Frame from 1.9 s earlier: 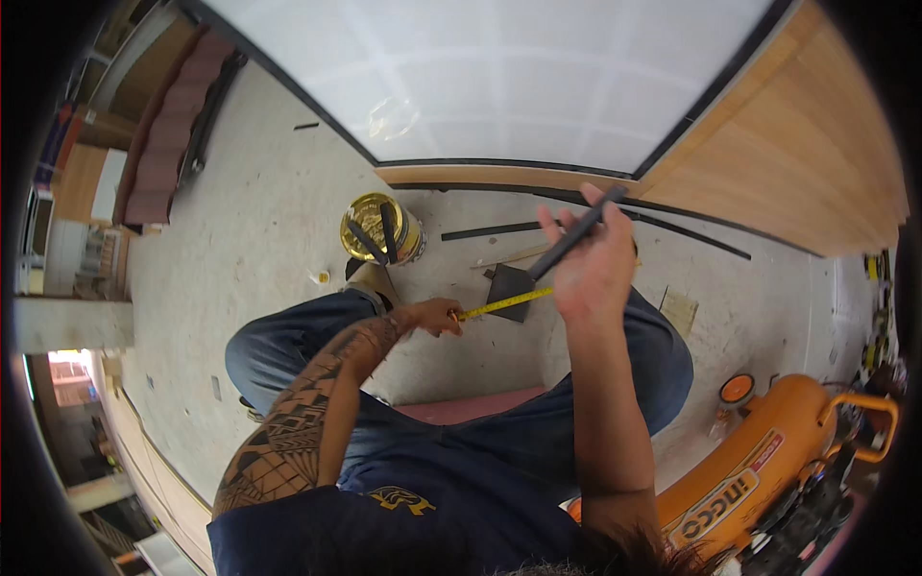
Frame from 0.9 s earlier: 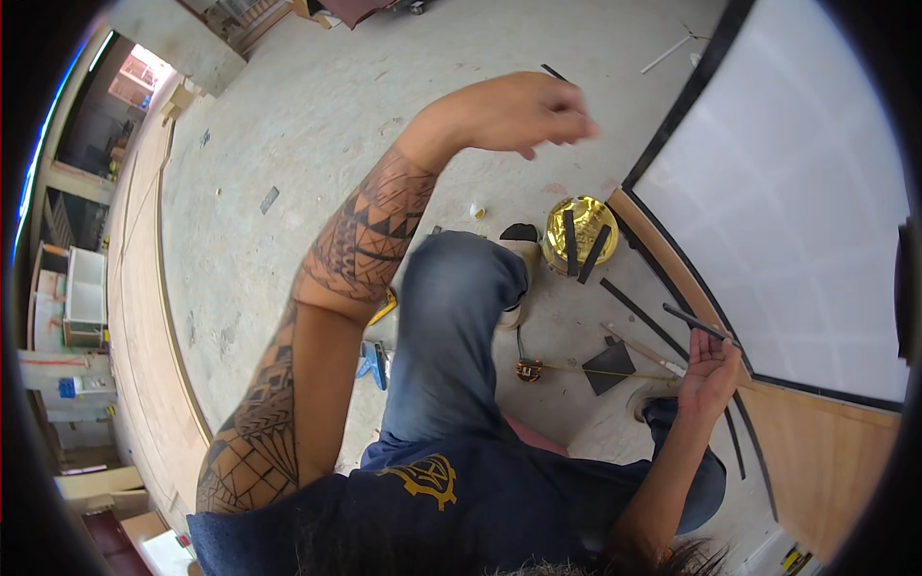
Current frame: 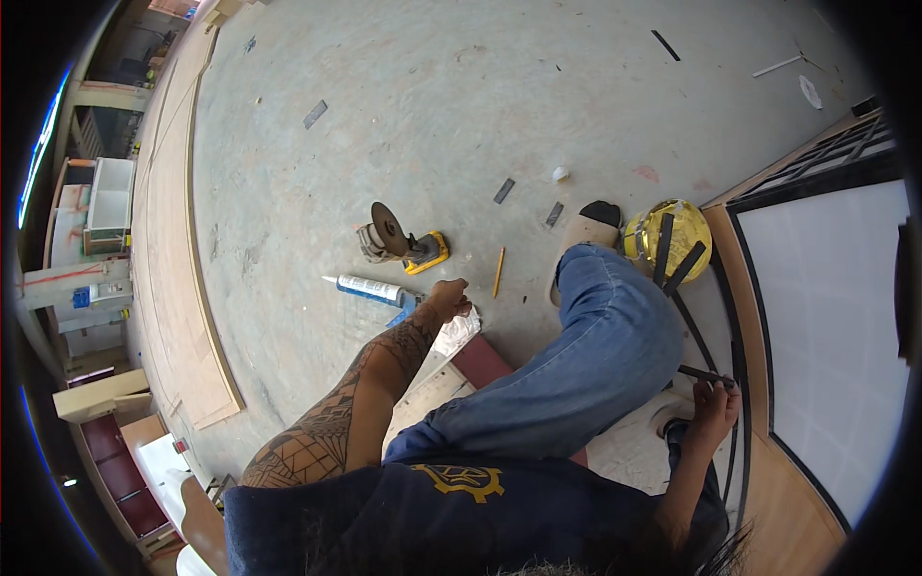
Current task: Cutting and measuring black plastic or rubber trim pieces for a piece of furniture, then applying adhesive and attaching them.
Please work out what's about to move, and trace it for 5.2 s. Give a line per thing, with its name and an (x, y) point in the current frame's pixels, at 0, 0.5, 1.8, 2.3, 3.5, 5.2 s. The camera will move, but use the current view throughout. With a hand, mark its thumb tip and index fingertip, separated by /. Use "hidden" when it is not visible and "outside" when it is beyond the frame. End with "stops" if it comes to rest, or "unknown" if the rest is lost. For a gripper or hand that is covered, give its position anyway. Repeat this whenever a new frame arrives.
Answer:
short black trim strip: (706, 376) (689, 397) (767, 457) (755, 477) (757, 469) (765, 468)
blue caulking gun with sealant tube: (377, 294) (382, 294) (712, 472) (753, 546) (749, 541) (719, 518)
left hand: (466, 282)/(464, 289) (420, 325)/(390, 307) (350, 572)/(425, 519) (589, 575)/(652, 533) (605, 529)/(652, 487) (561, 483)/(607, 454)
right hand: (720, 385)/(722, 379) (710, 408)/(716, 402) (782, 477)/(801, 451) (772, 492)/(791, 467) (772, 484)/(791, 463) (777, 487)/(793, 467)

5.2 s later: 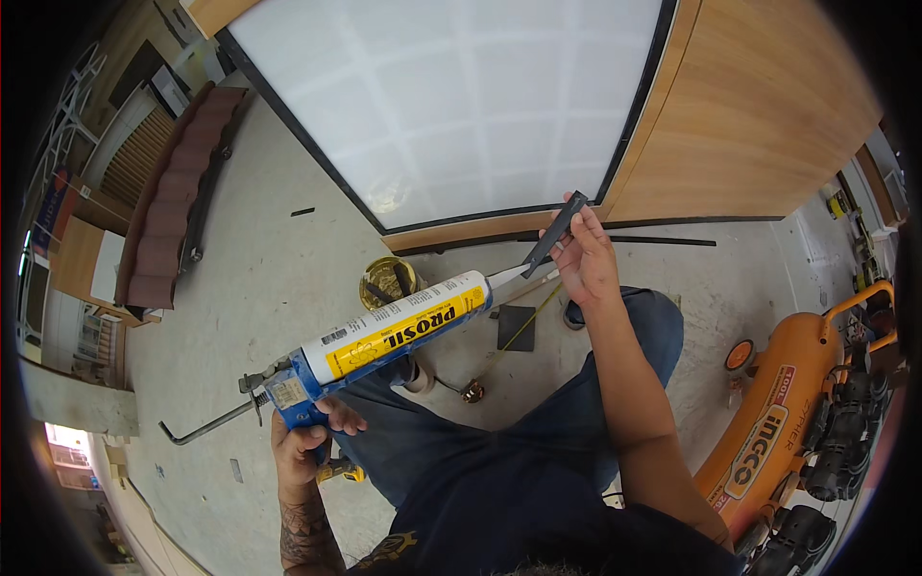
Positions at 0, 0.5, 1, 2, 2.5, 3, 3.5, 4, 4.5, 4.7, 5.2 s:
short black trim strip: (553, 235) (533, 252) (532, 251) (573, 251) (588, 251) (562, 230) (553, 226) (551, 224) (553, 221) (552, 218) (551, 195)
blue caulking gun with sealant tube: (370, 343) (369, 324) (365, 328) (319, 531) (380, 519) (376, 530) hidden hidden hidden hidden hidden
left hand: (319, 434)/(327, 406) (315, 426)/(324, 396) (315, 424)/(327, 391) (341, 534)/(337, 536) (402, 498)/(396, 510) (281, 476)/(266, 464) (279, 398)/(245, 384) (278, 398)/(247, 384) stops
right hand: (577, 214)/(567, 195) (555, 225)/(542, 206) (552, 227)/(541, 208) (584, 240)/(582, 246) (578, 243)/(593, 242) (558, 231)/(571, 232) (545, 229)/(560, 227) (543, 226)/(558, 225) (545, 223)/(557, 220) (546, 218)/(559, 215) (545, 190)/(557, 184)

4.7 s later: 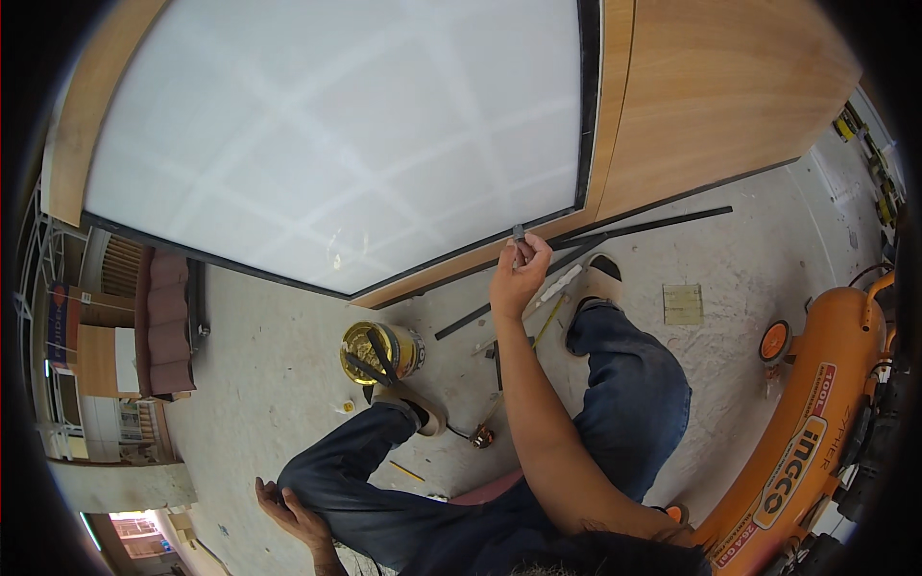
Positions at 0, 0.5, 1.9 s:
short black trim strip: (520, 242) (511, 215) (513, 216)
right hand: (512, 244)/(527, 236) (503, 211)/(515, 200) (514, 236)/(524, 231)

